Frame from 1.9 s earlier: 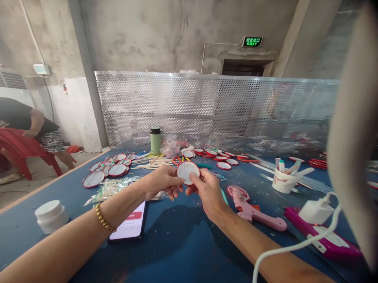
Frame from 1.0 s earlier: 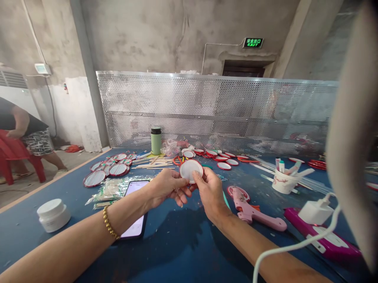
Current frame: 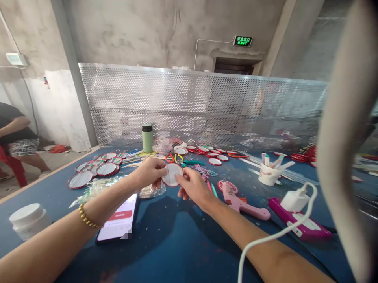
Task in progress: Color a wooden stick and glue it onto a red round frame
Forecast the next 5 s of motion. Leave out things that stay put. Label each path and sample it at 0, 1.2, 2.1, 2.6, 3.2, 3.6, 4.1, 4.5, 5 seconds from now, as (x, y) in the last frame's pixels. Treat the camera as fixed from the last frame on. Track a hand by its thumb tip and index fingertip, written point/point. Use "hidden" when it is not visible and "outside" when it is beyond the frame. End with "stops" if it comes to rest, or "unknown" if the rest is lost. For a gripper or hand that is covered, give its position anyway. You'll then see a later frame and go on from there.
red round frame with white face: (172, 175) (172, 176) (175, 194) (175, 193) (172, 192) (170, 192) (170, 191) (172, 192) (169, 190)
left hand: (169, 174)/(164, 177) (167, 176)/(164, 177) (173, 184)/(183, 186) (183, 181)/(183, 187) (179, 179)/(179, 183) (177, 179)/(177, 184) (179, 178)/(173, 184) (183, 181)/(180, 183) (178, 177)/(176, 181)
right hand: (175, 173)/(175, 177) (193, 178)/(192, 182) (183, 174)/(187, 179) (176, 174)/(185, 183) (181, 171)/(184, 176) (181, 171)/(186, 176) (174, 174)/(178, 176) (179, 171)/(181, 176) (174, 176)/(181, 181)

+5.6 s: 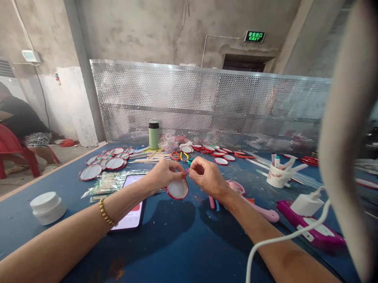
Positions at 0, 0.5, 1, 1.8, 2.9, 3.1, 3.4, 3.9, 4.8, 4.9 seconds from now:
red round frame with white face: (177, 187) (177, 187) (179, 185) (174, 177) (177, 193) (176, 192) (176, 191) (166, 173) stops
red rubber band: hidden hidden (185, 168) (188, 172) (184, 189) (182, 186) (182, 184) (172, 165) (162, 171) (163, 172)
left hand: (186, 176)/(185, 179) (184, 176)/(184, 178) (183, 171)/(185, 173) (182, 162)/(185, 165) (177, 170)/(181, 167) (176, 170)/(181, 170) (178, 168)/(181, 176) (165, 154)/(166, 161) (161, 152)/(163, 162) (162, 152)/(164, 163)
right hand: (190, 171)/(192, 173) (205, 167)/(204, 170) (184, 168)/(188, 174) (186, 173)/(181, 174) (174, 198)/(176, 182) (172, 198)/(176, 186) (172, 191)/(178, 191) (174, 168)/(178, 188) (166, 186)/(162, 183) (168, 187)/(163, 184)

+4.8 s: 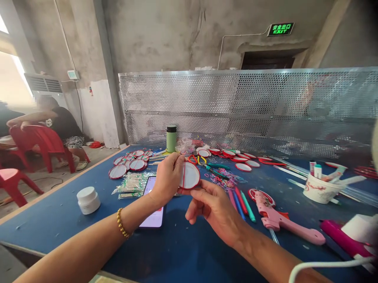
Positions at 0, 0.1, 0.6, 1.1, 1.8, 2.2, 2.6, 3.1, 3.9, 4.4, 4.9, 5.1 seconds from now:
red round frame with white face: (188, 175) (189, 177) (194, 180) (199, 191) (200, 193) (201, 194) (200, 194) (201, 196) (198, 190) (203, 186) (201, 174) (201, 173)
red rubber band: (184, 175) (185, 177) (188, 180) (194, 189) (194, 191) (194, 191) (194, 193) (195, 194) (192, 188) (201, 186) hidden hidden
left hand: (182, 156)/(183, 167) (183, 157)/(185, 167) (188, 159)/(190, 168) (193, 166)/(196, 167) (195, 168)/(199, 172) (196, 168)/(200, 171) (197, 168)/(201, 172) (198, 169)/(202, 173) (192, 165)/(197, 165) (201, 181)/(200, 185) (195, 179)/(193, 184) (192, 179)/(194, 182)
right hand: (190, 191)/(184, 187) (192, 192)/(186, 188) (199, 186)/(196, 183) (202, 173)/(197, 174) (203, 174)/(201, 177) (204, 174)/(204, 179) (204, 175)/(202, 179) (204, 176)/(204, 181) (201, 175)/(196, 178) (208, 174)/(203, 177) (204, 175)/(201, 182) (203, 175)/(201, 181)

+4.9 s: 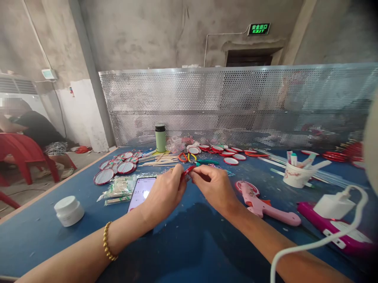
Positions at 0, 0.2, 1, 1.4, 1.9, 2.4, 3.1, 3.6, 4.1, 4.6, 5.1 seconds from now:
red round frame with white face: (189, 171) (188, 170) (188, 174) (190, 174) (191, 173) (190, 174) (186, 180) stops
left hand: (183, 177)/(181, 181) (181, 176)/(182, 180) (181, 178)/(183, 182) (181, 180)/(184, 182) (179, 179)/(183, 181) (178, 181)/(184, 180) (180, 178)/(180, 183) (190, 180)/(184, 183) (185, 185)/(187, 175) (187, 184)/(183, 180) (187, 183)/(184, 180)
right hand: (191, 172)/(189, 179) (189, 172)/(189, 177) (195, 171)/(196, 177) (197, 171)/(198, 176) (197, 170)/(198, 176) (195, 171)/(197, 177) (197, 166)/(199, 173) (199, 165)/(194, 167) (221, 159)/(217, 162) (222, 171)/(224, 168) (228, 166)/(225, 169)

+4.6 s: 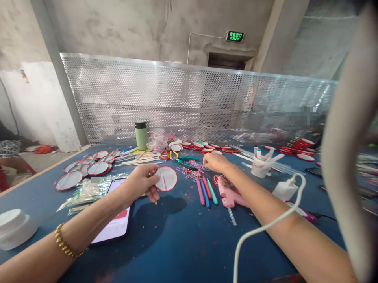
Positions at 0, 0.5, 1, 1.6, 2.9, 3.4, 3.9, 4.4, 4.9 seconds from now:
red round frame with white face: (166, 178) (166, 179) (167, 181) (167, 180) (167, 182) (165, 191) (170, 217) stops
red rubber band: (164, 180) (164, 180) (165, 182) (165, 182) (165, 183) (164, 193) (168, 218) stops
pale blue rubber band: hidden hidden hidden hidden hidden (174, 164) (167, 179) (167, 184) (167, 176)
left hand: (167, 180)/(163, 177) (167, 180)/(164, 177) (168, 182)/(166, 178) (167, 181)/(165, 178) (168, 181)/(166, 179) (167, 185)/(167, 180) (165, 181)/(166, 184) (169, 183)/(165, 187) (171, 184)/(165, 188)
right hand: (202, 166)/(203, 163) (207, 161)/(205, 164) (206, 164)/(208, 167) (207, 166)/(207, 170) (214, 159)/(215, 162) (174, 166)/(175, 168) (167, 184)/(170, 186) (169, 188)/(170, 188) (168, 176)/(168, 181)

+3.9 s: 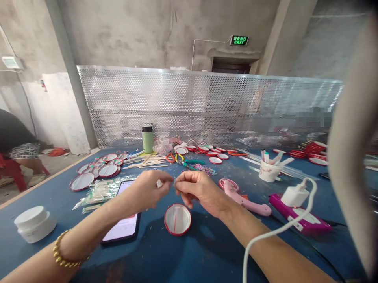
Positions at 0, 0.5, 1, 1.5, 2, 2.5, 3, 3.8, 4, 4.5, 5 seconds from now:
red round frame with white face: (177, 219) (177, 219) (177, 219) (177, 219) (177, 219) (177, 218) (175, 188) (179, 188) (178, 188) (165, 172) (166, 171)
red rubber band: (175, 221) (175, 221) (175, 221) (175, 221) (175, 221) (175, 219) (173, 189) (175, 190) (174, 190) hidden hidden
pale blue rubber band: (174, 182) (173, 187) (174, 179) (176, 179) (180, 179) (189, 168) (188, 171) (182, 185) (180, 185) (166, 174) (167, 175)
left hand: (172, 183)/(173, 187) (176, 186)/(171, 190) (178, 187)/(172, 191) (171, 180)/(168, 186) (176, 176)/(172, 184) (175, 231)/(176, 210) (173, 200)/(176, 183) (173, 198)/(181, 182) (172, 196)/(180, 182) (166, 179)/(165, 163) (168, 178)/(164, 164)
right hand: (174, 186)/(176, 188) (176, 191)/(177, 191) (175, 179)/(174, 184) (175, 184)/(178, 187) (183, 184)/(173, 176) (186, 177)/(179, 162) (183, 181)/(183, 163) (174, 197)/(171, 181) (173, 192)/(175, 188) (175, 185)/(176, 188) (174, 182)/(175, 187)

